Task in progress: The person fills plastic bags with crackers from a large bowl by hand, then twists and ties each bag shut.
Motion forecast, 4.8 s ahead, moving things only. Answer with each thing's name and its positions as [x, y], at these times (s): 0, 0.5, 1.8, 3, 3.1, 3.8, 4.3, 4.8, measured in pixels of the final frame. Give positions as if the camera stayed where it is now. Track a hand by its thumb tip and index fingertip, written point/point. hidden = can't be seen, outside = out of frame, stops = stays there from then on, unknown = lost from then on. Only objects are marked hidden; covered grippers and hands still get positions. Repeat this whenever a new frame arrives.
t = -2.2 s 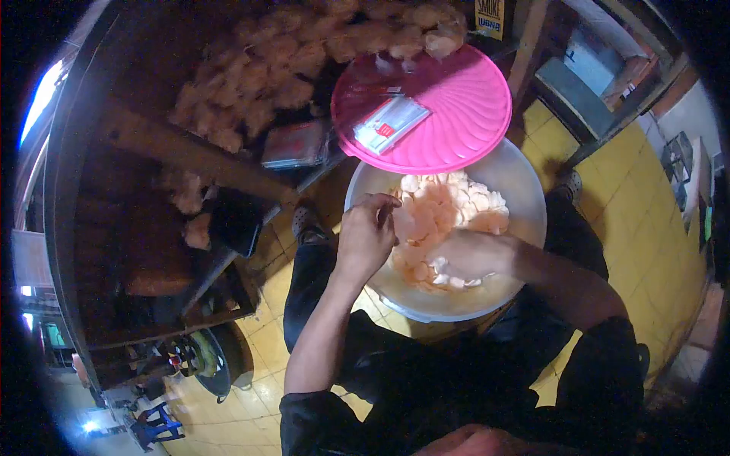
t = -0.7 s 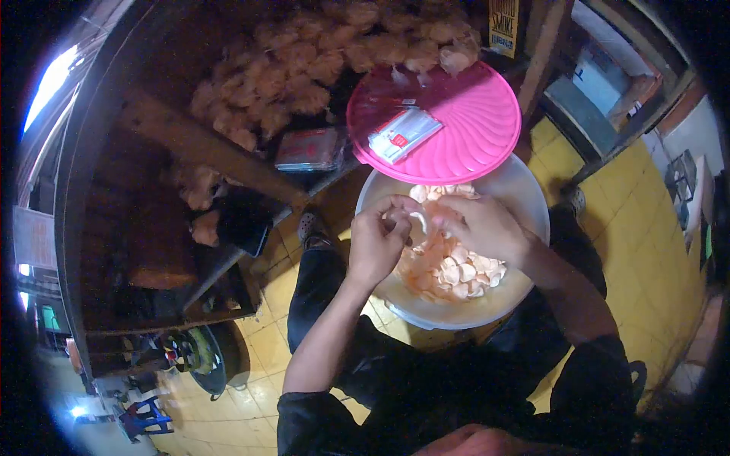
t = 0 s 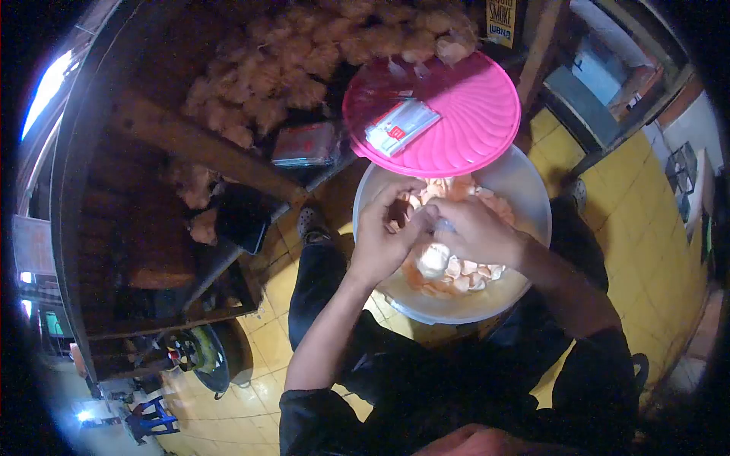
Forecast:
clear plastic bag: [431, 251] [434, 234] [423, 214] [373, 192] [370, 188] [435, 221] [430, 215] [441, 246]
left hand: [427, 213]/[423, 188] [434, 236]/[440, 238] [418, 222]/[429, 216] [413, 194]/[423, 215] [405, 192]/[421, 203] [430, 216]/[420, 209] [411, 201]/[404, 193] [418, 213]/[422, 200]
right hand: [434, 232]/[426, 209] [475, 154]/[463, 147] [484, 150]/[465, 146] [457, 189]/[453, 204] [454, 199]/[450, 202] [429, 192]/[429, 187] [429, 196]/[417, 182] [428, 209]/[425, 202]

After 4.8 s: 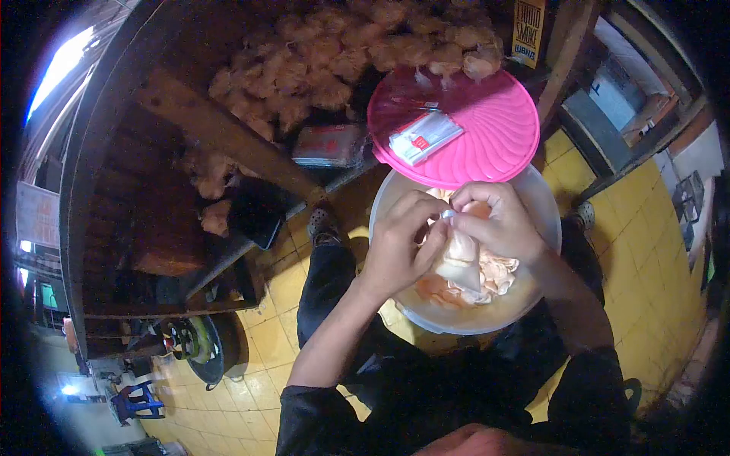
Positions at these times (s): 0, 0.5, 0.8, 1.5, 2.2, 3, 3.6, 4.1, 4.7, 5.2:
clear plastic bag: [460, 256] [457, 216] [462, 249] [442, 220] [474, 252] hidden hidden hidden hidden hidden
clear plastic bag: hidden hidden hidden hidden hidden hidden hidden hidden [456, 172] [493, 223]
pack of plastic bags with red label: [425, 137] [425, 137] [425, 137] [425, 137] [425, 137] [431, 143] [439, 162] [446, 163] [443, 153] [434, 144]
left hand: [441, 223]/[446, 210] [454, 213]/[451, 200] [448, 226]/[442, 212] [432, 202]/[431, 193] [468, 232]/[468, 222] [407, 149]/[410, 136] [449, 185]/[449, 174] [442, 177]/[441, 160] [436, 165]/[433, 158] [455, 187]/[447, 148]
right hand: [450, 220]/[447, 213] [462, 199]/[458, 186] [457, 210]/[456, 202] [455, 208]/[451, 197] [485, 189]/[478, 197] [467, 192]/[465, 178] [463, 183]/[456, 172] [462, 177]/[461, 167] [468, 169]/[466, 156] [490, 172]/[487, 146]

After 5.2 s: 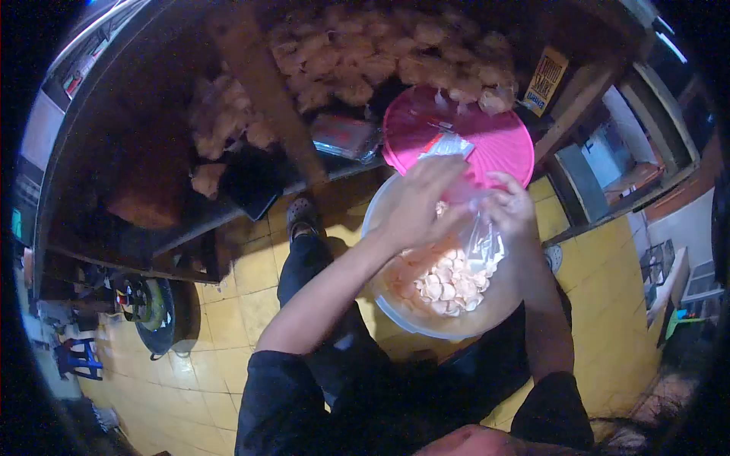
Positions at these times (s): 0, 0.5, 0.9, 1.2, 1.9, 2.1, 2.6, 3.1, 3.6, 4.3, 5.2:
clear plastic bag: [484, 237] [447, 233] [439, 229] [432, 223] [398, 223] [401, 229] [417, 234] [434, 239] [437, 246] [430, 231] [439, 244]
handful of crackers: hidden hidden hidden hidden hidden hidden [432, 263] [455, 225] [449, 233] [465, 222] [443, 229]
left hand: [462, 196]/[463, 162] [434, 203]/[420, 189] [444, 235]/[428, 230] [428, 224]/[422, 223] [385, 216]/[387, 202] [383, 215]/[389, 207] [400, 224]/[416, 219] [440, 223]/[440, 209] [443, 231]/[446, 217] [423, 202]/[428, 198] [435, 245]/[440, 213]
right hand: [490, 192]/[492, 171] [453, 232]/[453, 216] [433, 221]/[438, 205] [434, 215]/[442, 192] [426, 238]/[418, 223] [413, 282]/[416, 274] [435, 268]/[429, 252] [443, 232]/[451, 208] [441, 238]/[442, 226] [444, 226]/[444, 211] [443, 239]/[437, 213]

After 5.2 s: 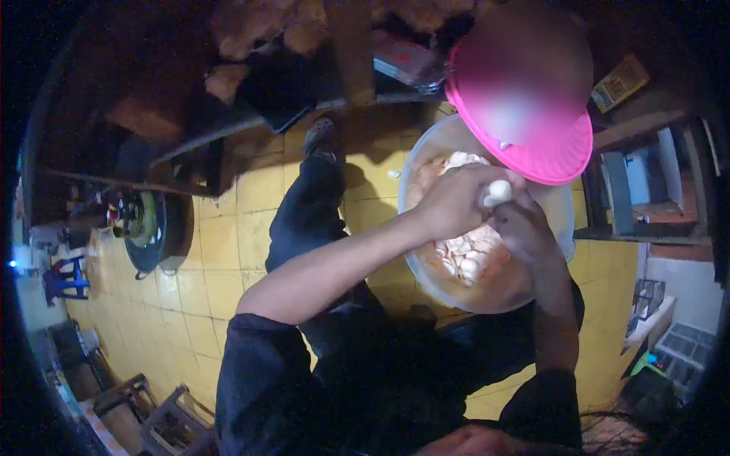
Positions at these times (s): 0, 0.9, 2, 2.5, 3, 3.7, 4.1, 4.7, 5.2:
clear plastic bag: [490, 207] [486, 199] [490, 199] [487, 191] [494, 208] [462, 194] [467, 187] [473, 189] [485, 214]
handful of crackers: [497, 193] [493, 188] [517, 191] [504, 196] [498, 198] hidden hidden hidden hidden
handful of crackers: hidden hidden hidden hidden hidden hidden hidden [463, 272] [494, 216]
left hand: [487, 208]/[502, 175] [482, 210]/[482, 194] [475, 183]/[479, 175] [488, 168]/[485, 166] [489, 211]/[507, 170] [453, 174]/[464, 166] [460, 165]/[471, 160] [466, 169]/[476, 165] [484, 214]/[500, 190]
right hand: [495, 203]/[494, 172] [492, 206]/[497, 160] [517, 185]/[514, 171] [499, 191]/[500, 176] [494, 202]/[503, 179] [445, 255]/[438, 245] [444, 272]/[439, 265] [468, 279]/[463, 279] [506, 218]/[502, 189]

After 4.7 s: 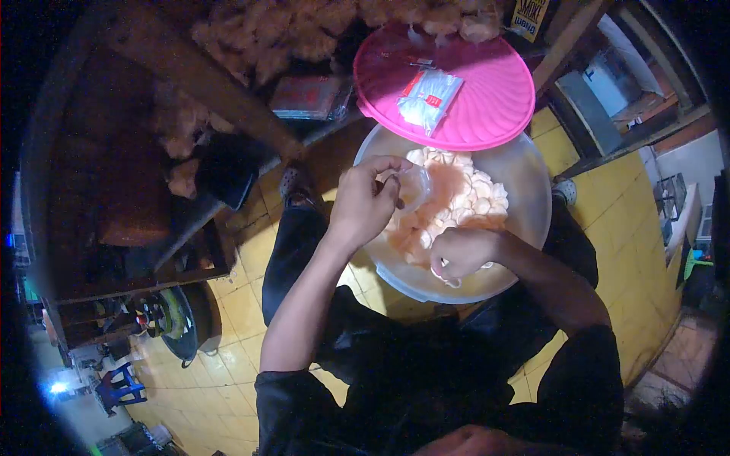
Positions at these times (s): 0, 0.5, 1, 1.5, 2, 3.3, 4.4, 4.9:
clear plastic bag: [411, 190] [432, 208] [435, 211] [444, 211] [450, 231] [509, 216] [480, 206] [432, 341]
handful of crackers: [446, 267] [445, 205] hidden hidden hidden hidden hidden hidden
left hand: [394, 176]/[404, 167] [430, 210]/[439, 179] [430, 190]/[438, 171] [429, 180]/[429, 169] [465, 207]/[469, 218] [490, 375]/[499, 372] [502, 388]/[508, 380] [461, 292]/[527, 295]
right hand: [452, 273]/[449, 273] [458, 202]/[443, 176] [446, 197]/[442, 167] [451, 202]/[442, 185] [477, 159]/[463, 162] [518, 152]/[502, 180] [482, 150]/[466, 150] [429, 343]/[431, 322]

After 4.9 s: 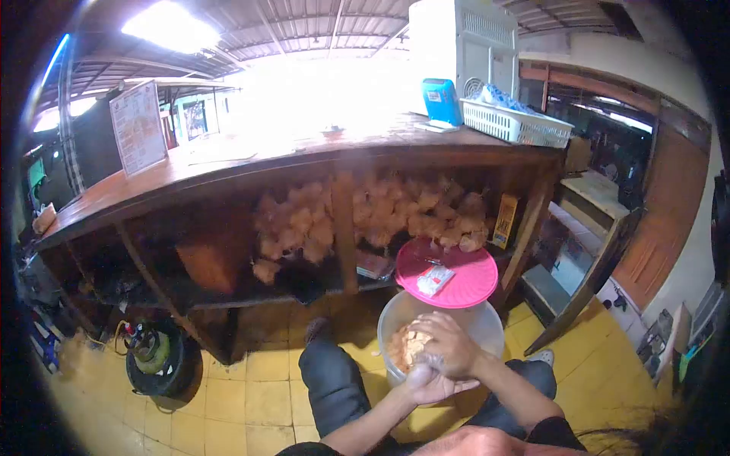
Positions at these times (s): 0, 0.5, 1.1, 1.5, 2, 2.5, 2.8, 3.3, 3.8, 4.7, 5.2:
clear plastic bag: [423, 367] [394, 321] [440, 319] [458, 287] [442, 294] [461, 320] [466, 280] [425, 296] [415, 302] [446, 312] hidden
left hand: [440, 339]/[476, 347] [418, 335]/[421, 345] [445, 313]/[439, 315] [450, 272]/[445, 268] [441, 278]/[440, 277] [462, 297]/[463, 290] [458, 269]/[459, 266] [422, 294]/[420, 283] [414, 290]/[410, 287] [445, 300]/[447, 298] [404, 268]/[407, 265]
right hand: [424, 353]/[425, 345] [449, 326]/[447, 345] [447, 312]/[443, 305] [451, 261]/[453, 260] [444, 277]/[442, 270] [468, 297]/[468, 294] [466, 263]/[466, 259] [428, 290]/[427, 286] [424, 285]/[424, 279] [463, 274]/[457, 278] [508, 309]/[506, 310]

